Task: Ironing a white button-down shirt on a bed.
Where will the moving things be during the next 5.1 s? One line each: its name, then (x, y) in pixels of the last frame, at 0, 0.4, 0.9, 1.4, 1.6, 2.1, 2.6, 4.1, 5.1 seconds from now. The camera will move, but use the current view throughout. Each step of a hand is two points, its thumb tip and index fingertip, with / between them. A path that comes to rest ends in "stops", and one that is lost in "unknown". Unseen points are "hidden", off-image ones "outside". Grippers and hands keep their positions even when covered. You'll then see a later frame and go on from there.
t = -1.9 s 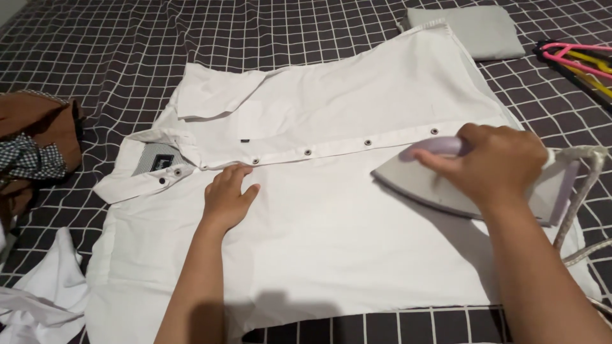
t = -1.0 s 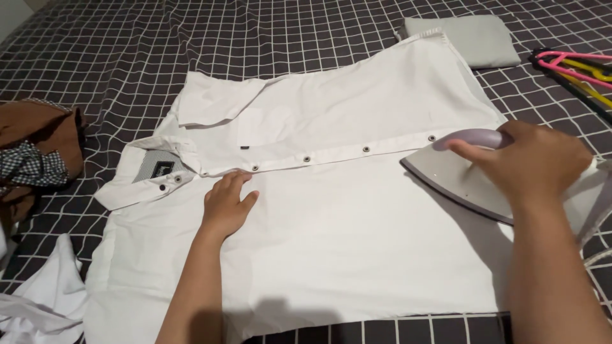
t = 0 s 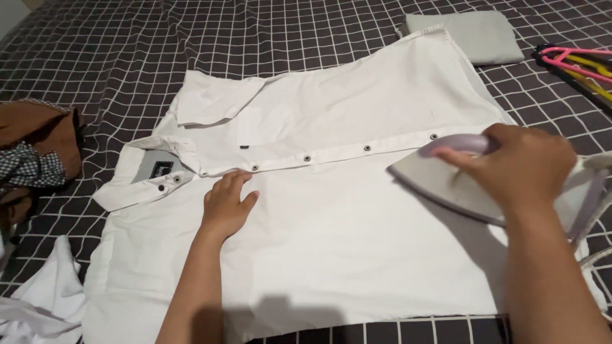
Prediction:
white and purple clothes iron: (492, 182) (450, 208) (466, 194) (445, 212) (421, 226) (502, 188) (414, 224) (443, 214) (458, 206)
right hand: (437, 160)/(479, 148) (396, 202)/(433, 179) (407, 175)/(451, 165) (390, 199)/(432, 184) (365, 215)/(407, 198) (449, 151)/(509, 152) (366, 216)/(404, 194) (385, 198)/(434, 187) (398, 192)/(444, 175)

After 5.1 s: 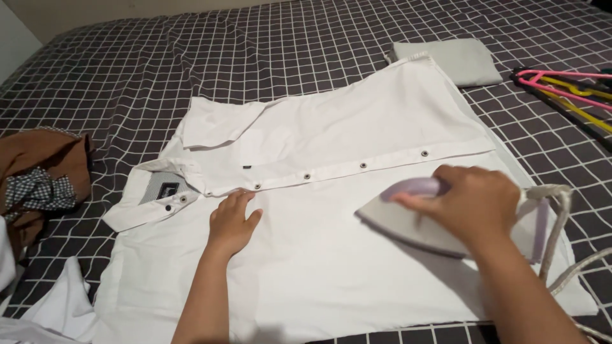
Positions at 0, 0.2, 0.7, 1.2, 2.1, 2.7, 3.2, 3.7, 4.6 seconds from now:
white and purple clothes iron: (449, 218) (475, 207) (413, 248) (461, 214) (467, 214) (422, 243) (482, 211) (394, 260) (524, 247)
right hand: (393, 206)/(435, 189) (422, 184)/(471, 175) (361, 247)/(401, 227) (401, 195)/(449, 191) (410, 198)/(455, 192) (372, 235)/(410, 213) (429, 182)/(477, 174) (335, 257)/(385, 246) (469, 226)/(514, 213)

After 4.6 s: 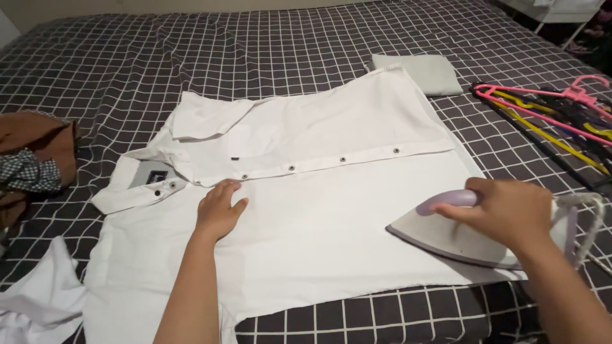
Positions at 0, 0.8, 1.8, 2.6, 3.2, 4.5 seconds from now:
white and purple clothes iron: (480, 229) (399, 227) (154, 252) (155, 252) (190, 252) (167, 240)
left hand: (245, 201)/(237, 186) (121, 251)/(110, 240) (75, 259)/(83, 247) (63, 267)/(76, 247) (75, 260)/(76, 247) (99, 255)/(89, 233)
right hand: (434, 211)/(473, 201) (366, 219)/(410, 196) (98, 261)/(142, 231) (106, 258)/(148, 228) (147, 258)/(185, 230) (116, 239)/(160, 217)

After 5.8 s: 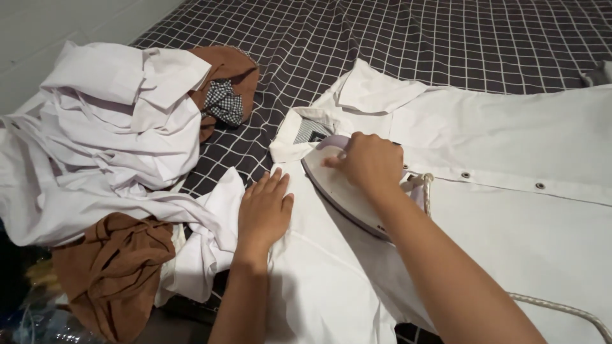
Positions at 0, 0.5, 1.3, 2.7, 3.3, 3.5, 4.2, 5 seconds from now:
white and purple clothes iron: (360, 186) (408, 257) (373, 186) (385, 197) (492, 270) (476, 259) (380, 184) (393, 197)
left hand: (290, 196)/(285, 175) (287, 196)/(284, 176) (290, 195)/(286, 177) (290, 196)/(285, 177) (296, 195)/(286, 187) (327, 191)/(314, 172) stops
right hand: (323, 165)/(356, 160) (359, 234)/(393, 232) (336, 162)/(367, 165) (351, 173)/(383, 175) (449, 233)/(494, 241) (429, 245)/(469, 234) (344, 162)/(376, 160) (356, 175)/(386, 171)

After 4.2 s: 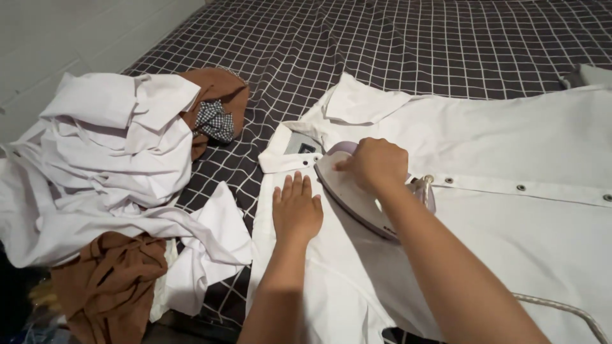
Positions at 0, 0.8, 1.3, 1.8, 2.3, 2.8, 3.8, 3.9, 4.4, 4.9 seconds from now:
white and purple clothes iron: (369, 189) (382, 202) (384, 205) (434, 265) (399, 204) (430, 246) (414, 215) (420, 226) (438, 247) (404, 203)
right hand: (333, 169)/(365, 165) (345, 181)/(374, 176) (350, 186)/(379, 184) (386, 242)/(428, 236) (359, 181)/(388, 175) (389, 222)/(422, 221) (374, 192)/(402, 188) (380, 203)/(411, 202) (398, 215)/(431, 217) (367, 178)/(392, 176)

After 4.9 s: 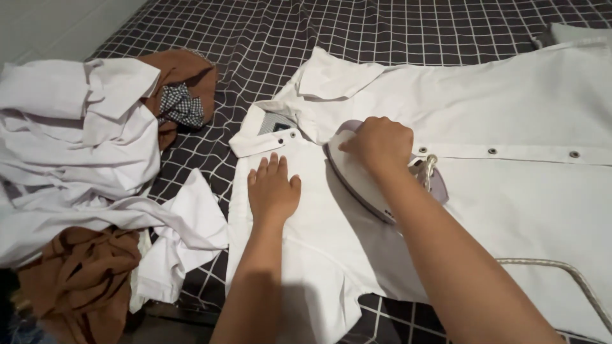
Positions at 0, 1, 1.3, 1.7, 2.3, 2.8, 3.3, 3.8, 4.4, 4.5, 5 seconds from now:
white and purple clothes iron: (381, 172) (394, 182) (385, 169) (396, 197) (446, 221) (414, 176) (452, 227) (448, 199) (458, 218) (471, 234) (454, 204)
left hand: (294, 177)/(280, 157) (296, 178)/(281, 158) (296, 178)/(281, 157) (295, 176)/(282, 156) (295, 176)/(282, 155) (293, 176)/(280, 155) (293, 177)/(280, 156) (294, 176)/(282, 156) (301, 177)/(279, 155) (303, 181)/(280, 156) (306, 183)/(282, 158)
right hand: (342, 149)/(368, 146) (353, 159)/(388, 159) (343, 148)/(377, 144) (354, 176)/(388, 173) (401, 186)/(444, 185) (370, 153)/(406, 147) (397, 201)/(432, 205) (406, 164)/(448, 161) (410, 190)/(447, 192) (419, 201)/(461, 210) (411, 171)/(452, 173)

